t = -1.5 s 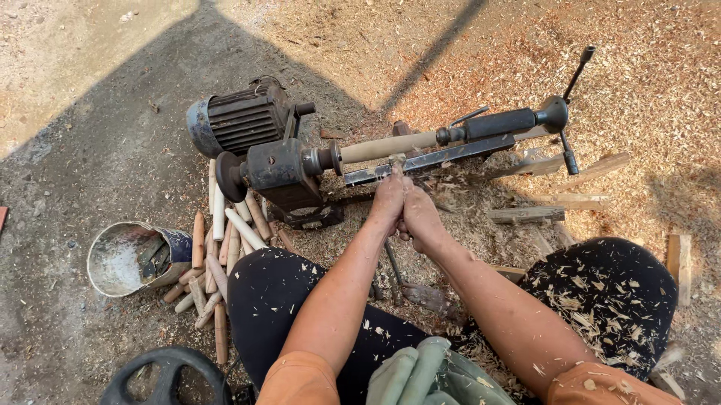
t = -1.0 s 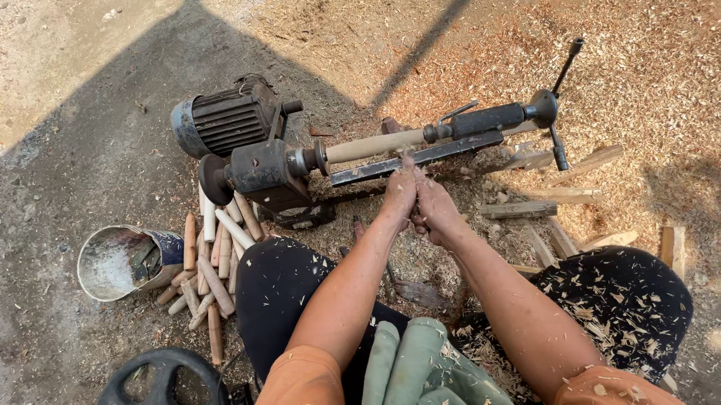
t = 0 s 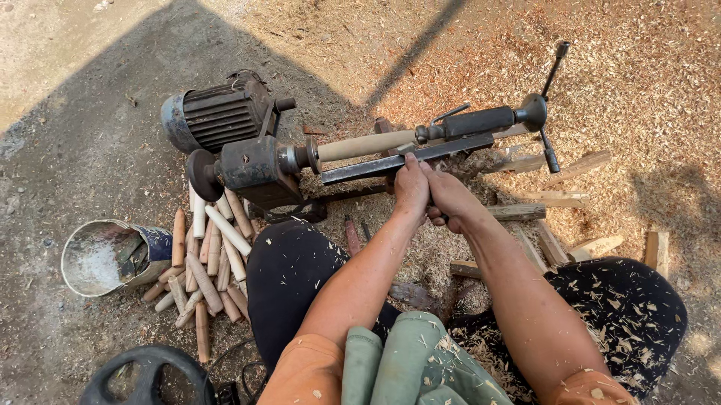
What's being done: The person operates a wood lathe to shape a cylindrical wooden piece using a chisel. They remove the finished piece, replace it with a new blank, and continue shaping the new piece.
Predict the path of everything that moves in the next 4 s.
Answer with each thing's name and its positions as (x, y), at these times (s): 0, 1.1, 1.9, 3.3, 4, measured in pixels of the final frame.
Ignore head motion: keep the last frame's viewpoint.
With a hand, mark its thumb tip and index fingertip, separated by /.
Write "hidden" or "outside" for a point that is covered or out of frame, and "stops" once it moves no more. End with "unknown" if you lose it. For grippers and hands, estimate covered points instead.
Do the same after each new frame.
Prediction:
flat chisel with dark handle: (424, 183) (377, 186) (357, 193) (348, 192) (360, 193)
left hand: (409, 152)/(430, 171) (372, 161)/(389, 182) (354, 163)/(369, 187) (346, 159)/(360, 180) (358, 171)/(369, 192)
right hand: (424, 162)/(416, 187) (377, 175)/(368, 195) (355, 177)/(348, 199) (351, 191)/(342, 197) (365, 184)/(358, 199)

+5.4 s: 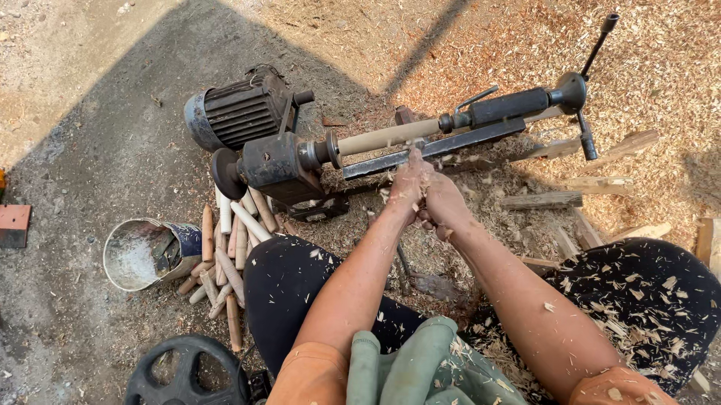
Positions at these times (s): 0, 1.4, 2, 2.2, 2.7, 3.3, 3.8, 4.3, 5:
flat chisel with dark handle: (420, 178) (450, 170) (431, 173) (425, 175) (405, 178) (390, 180) (376, 183) (366, 185) (362, 187)
left hand: (412, 153)/(428, 169) (434, 140)/(455, 161) (421, 144)/(441, 168) (414, 146)/(434, 166) (397, 148)/(417, 176) (385, 153)/(402, 176) (372, 150)/(390, 180) (363, 157)/(377, 182) (358, 155)/(374, 176)
right hand: (423, 166)/(410, 189) (451, 150)/(442, 175) (434, 158)/(426, 184) (425, 159)/(416, 183) (408, 163)/(398, 186) (389, 169)/(381, 189) (380, 173)/(372, 191) (368, 177)/(356, 185) (363, 183)/(353, 192)

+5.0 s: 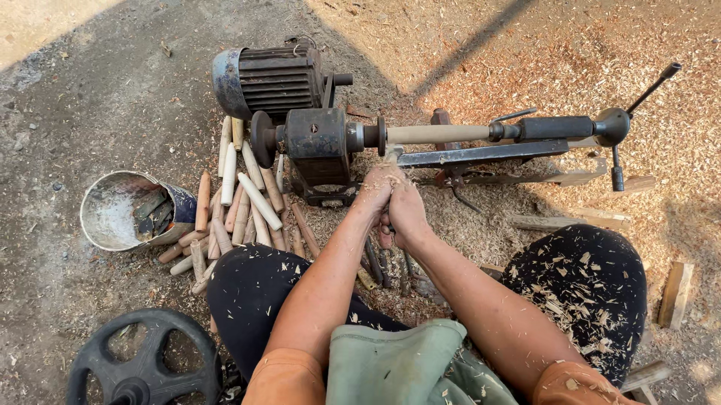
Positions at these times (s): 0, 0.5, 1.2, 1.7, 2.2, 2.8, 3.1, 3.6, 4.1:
flat chisel with dark handle: (391, 186) (400, 191) hidden hidden hidden (407, 190) stops
left hand: (391, 153)/(402, 177) (405, 160)/(415, 182) (464, 184)/(447, 187) (460, 182)/(443, 187) (468, 190)/(442, 191) (408, 160)/(420, 179) (408, 160)/(414, 185) (405, 161)/(411, 188) (408, 168)/(417, 183)
right hand: (395, 181)/(383, 189) (404, 187)/(389, 195) (462, 208)/(476, 219) (446, 210)/(465, 216) (454, 211)/(461, 210) (413, 178)/(394, 196) (412, 175)/(399, 196) (414, 176)/(397, 195) (414, 180)/(401, 202)

